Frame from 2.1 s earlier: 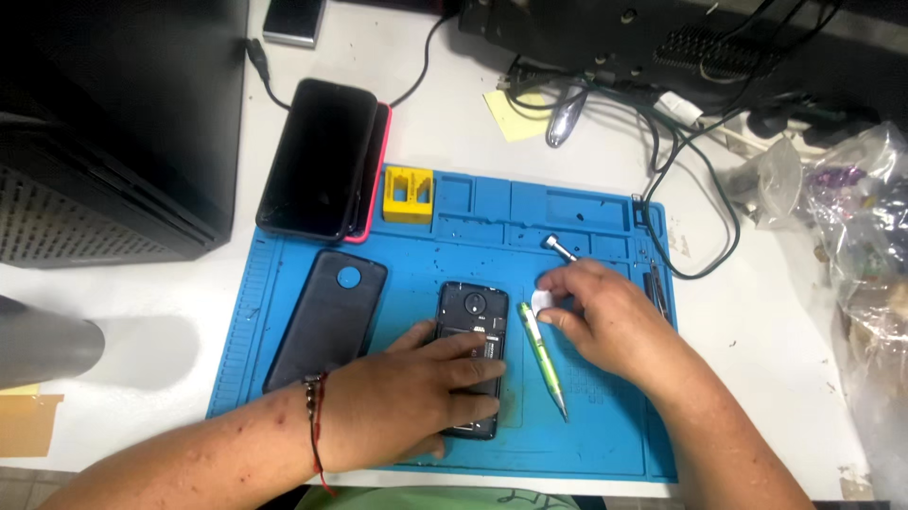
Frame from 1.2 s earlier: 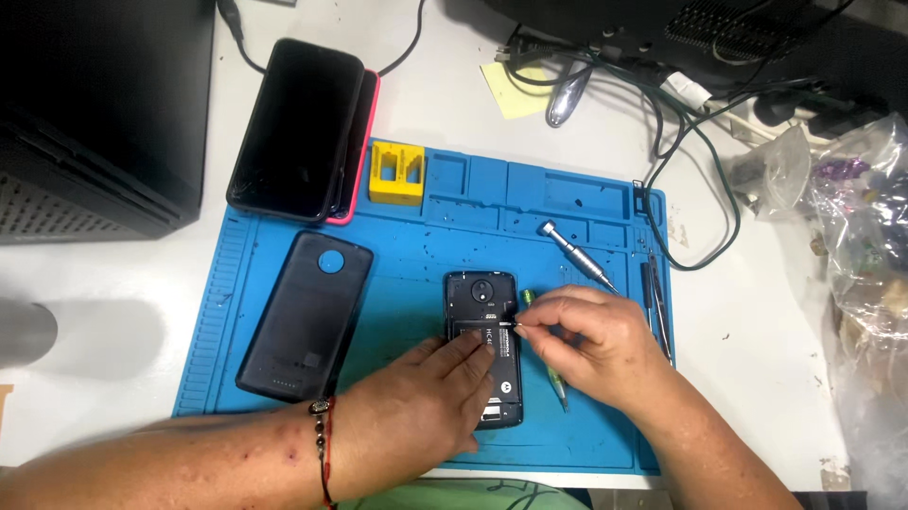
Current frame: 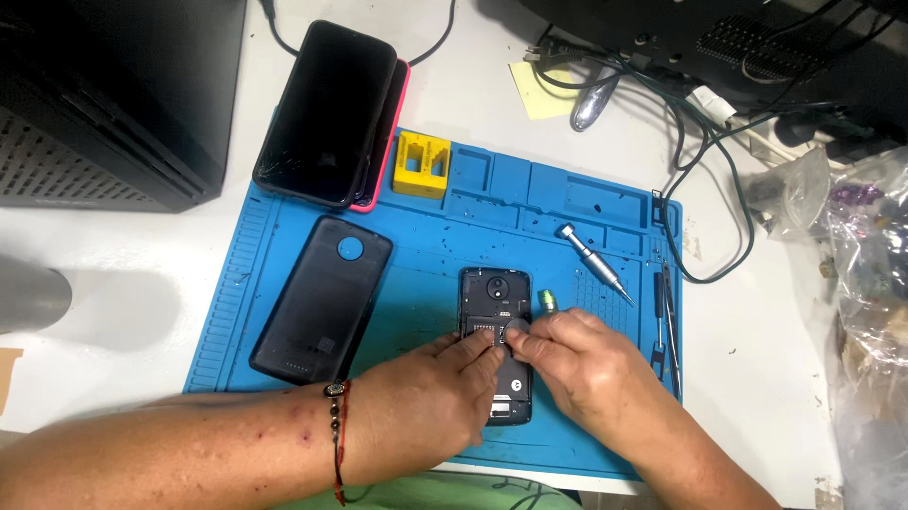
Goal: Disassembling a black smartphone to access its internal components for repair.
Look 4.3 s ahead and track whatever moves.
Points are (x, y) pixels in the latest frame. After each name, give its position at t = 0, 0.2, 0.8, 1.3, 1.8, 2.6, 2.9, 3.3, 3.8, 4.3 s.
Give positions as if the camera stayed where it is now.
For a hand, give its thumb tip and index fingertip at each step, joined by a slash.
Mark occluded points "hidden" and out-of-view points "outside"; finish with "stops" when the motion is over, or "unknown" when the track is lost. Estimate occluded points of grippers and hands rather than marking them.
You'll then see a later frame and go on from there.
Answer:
small thin pry pick: (516, 330) (516, 327) (509, 327) (519, 327) (502, 328) (496, 321) (495, 322) (494, 324) (488, 319) (493, 316)
left hand: (480, 440)/(499, 372) (478, 441)/(499, 376) (478, 439)/(502, 373) (478, 438)/(496, 377) (473, 408)/(500, 375) (492, 433)/(478, 393) (490, 344)/(476, 336) (473, 348)/(473, 344) (474, 361)/(470, 296) (470, 360)/(479, 316)
right hand: (520, 348)/(513, 334) (521, 350)/(509, 334) (515, 336)/(525, 334) (530, 339)/(529, 329) (513, 345)/(515, 331) (515, 337)/(505, 316) (514, 348)/(503, 309) (503, 349)/(499, 324) (509, 329)/(503, 314) (509, 329)/(504, 315)

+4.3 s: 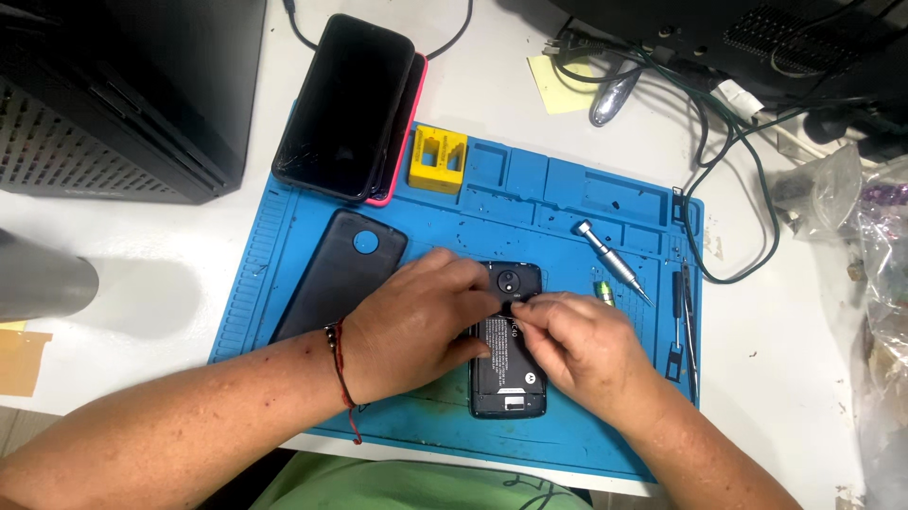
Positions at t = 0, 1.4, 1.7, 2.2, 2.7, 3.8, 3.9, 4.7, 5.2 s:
small thin pry pick: (506, 310) (491, 317) (487, 317) (489, 317) (492, 319) (494, 320) (492, 321) (491, 331) (491, 331)
left hand: (482, 354)/(492, 310) (499, 335)/(511, 269) (488, 330)/(507, 267) (484, 334)/(511, 272) (477, 325)/(507, 268) (481, 344)/(493, 329) (486, 345)/(495, 326) (468, 399)/(513, 289) (486, 382)/(508, 320)
right hand: (522, 324)/(518, 310) (506, 340)/(505, 317) (501, 337)/(500, 315) (499, 333)/(502, 317) (507, 325)/(520, 321) (537, 326)/(516, 314) (536, 327)/(517, 315) (536, 427)/(542, 307) (596, 288)/(612, 260)

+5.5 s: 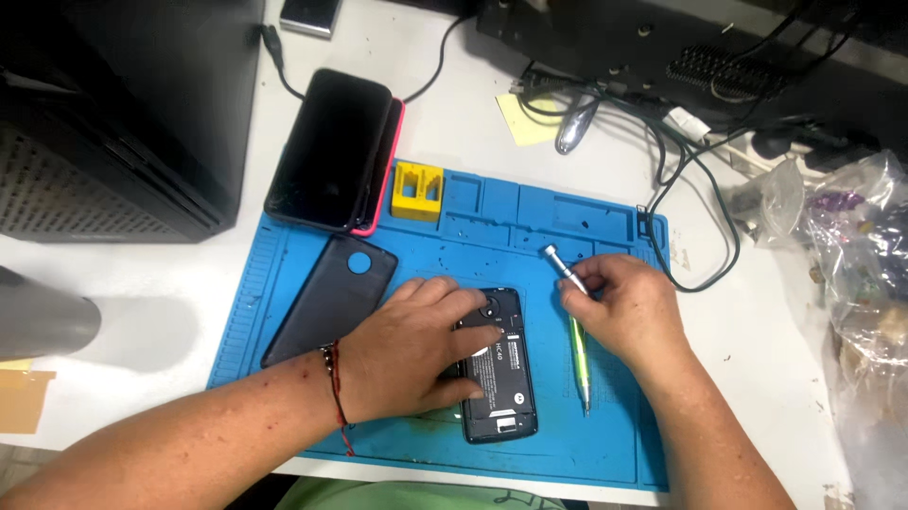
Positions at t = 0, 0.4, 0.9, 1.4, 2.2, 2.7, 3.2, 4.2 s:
green precision screwdriver: (579, 356) (579, 356) (579, 356) (579, 356) (607, 357) (617, 342) (629, 296) (548, 314)
silver precision screwdriver: (573, 279) (596, 275) (557, 305) (565, 288) (561, 298) stops
left hand: (477, 395)/(498, 336) (476, 395)/(491, 339) (476, 388)/(470, 343) (473, 386)/(467, 342) (468, 390)/(477, 335) stops
right hand: (563, 290)/(572, 278) (582, 290)/(589, 279) (552, 315)/(555, 293) (559, 295)/(568, 269) (574, 353)/(606, 305) (589, 343)/(604, 296) (622, 291)/(619, 292) (533, 317)/(536, 311)

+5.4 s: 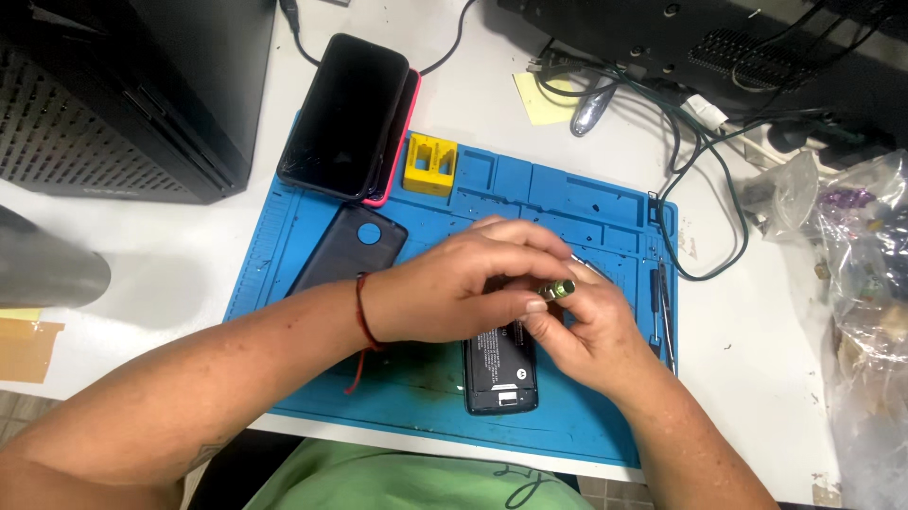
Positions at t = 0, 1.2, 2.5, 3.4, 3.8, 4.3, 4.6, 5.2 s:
green precision screwdriver: (548, 293) (549, 278) (549, 280) (553, 280) (577, 272) (578, 276) (578, 289) (570, 292)
left hand: (538, 298)/(570, 275) (515, 267)/(546, 249) (515, 269)/(542, 251) (513, 267)/(537, 250) (507, 304)/(513, 288) (465, 247)/(465, 252) (454, 231)/(446, 240) (474, 326)/(492, 286)
right hand: (518, 298)/(512, 285) (519, 290)/(521, 277) (520, 292)/(523, 276) (523, 289)/(523, 275) (548, 280)/(544, 268) (563, 268)/(574, 286) (570, 297)/(594, 308) (564, 296)/(583, 293)

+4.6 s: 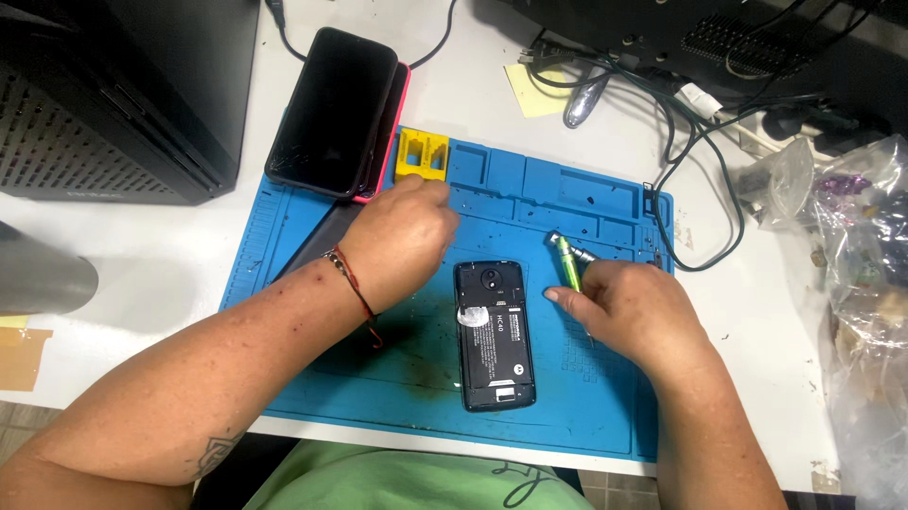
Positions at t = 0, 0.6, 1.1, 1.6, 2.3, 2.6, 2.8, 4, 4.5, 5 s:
black smartphone with exposed battery: (494, 334) (498, 334) (499, 334) (503, 335) (509, 336) (514, 336) (516, 336) (504, 332) (487, 333) (485, 334)
green precision screwdriver: (575, 283) (567, 286) (562, 289) (564, 287) (564, 287) (564, 287) (564, 287) (557, 289) (586, 273) (576, 277)
left hand: (449, 227)/(440, 236) (470, 323)/(488, 282) (462, 323)/(492, 281) (464, 312)/(483, 299) (480, 320)/(501, 308) (485, 319)/(503, 305) (485, 318)/(504, 304) (507, 391)/(513, 337) (486, 425)/(529, 356) (483, 424)/(526, 355)
right hand: (566, 291)/(591, 302) (561, 290)/(580, 286) (559, 293)/(581, 274) (521, 328)/(521, 298) (512, 325)/(514, 286) (520, 315)/(517, 286) (528, 307)/(519, 286) (546, 311)/(572, 303) (561, 286)/(561, 274) (551, 291)/(552, 273)

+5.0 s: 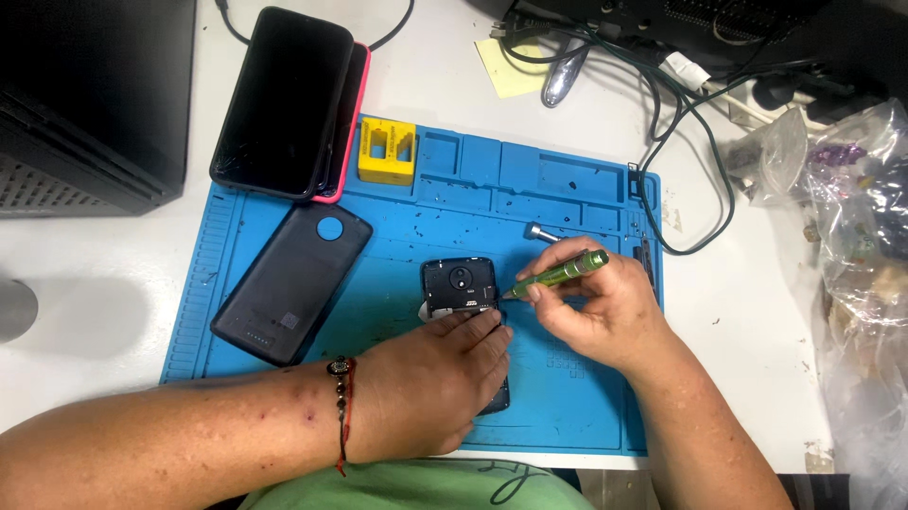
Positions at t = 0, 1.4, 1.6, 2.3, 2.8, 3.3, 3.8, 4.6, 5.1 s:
green precision screwdriver: (556, 275) (537, 272) (532, 276) (591, 266) (584, 246) (563, 250) (508, 275) (502, 316) (508, 336)
left hand: (467, 429)/(510, 356) (547, 291)/(551, 275) (536, 306)/(522, 271) (491, 379)/(481, 289) (480, 377)/(489, 255) (471, 367)/(462, 283) (469, 357)/(454, 271) (432, 332)/(436, 280) (468, 324)/(465, 287)
right hand: (530, 292)/(531, 272) (509, 304)/(513, 293) (517, 309)/(520, 304) (552, 291)/(543, 281) (551, 264)/(544, 245) (530, 266)/(528, 251) (488, 313)/(489, 261) (499, 319)/(483, 266) (493, 326)/(499, 291)

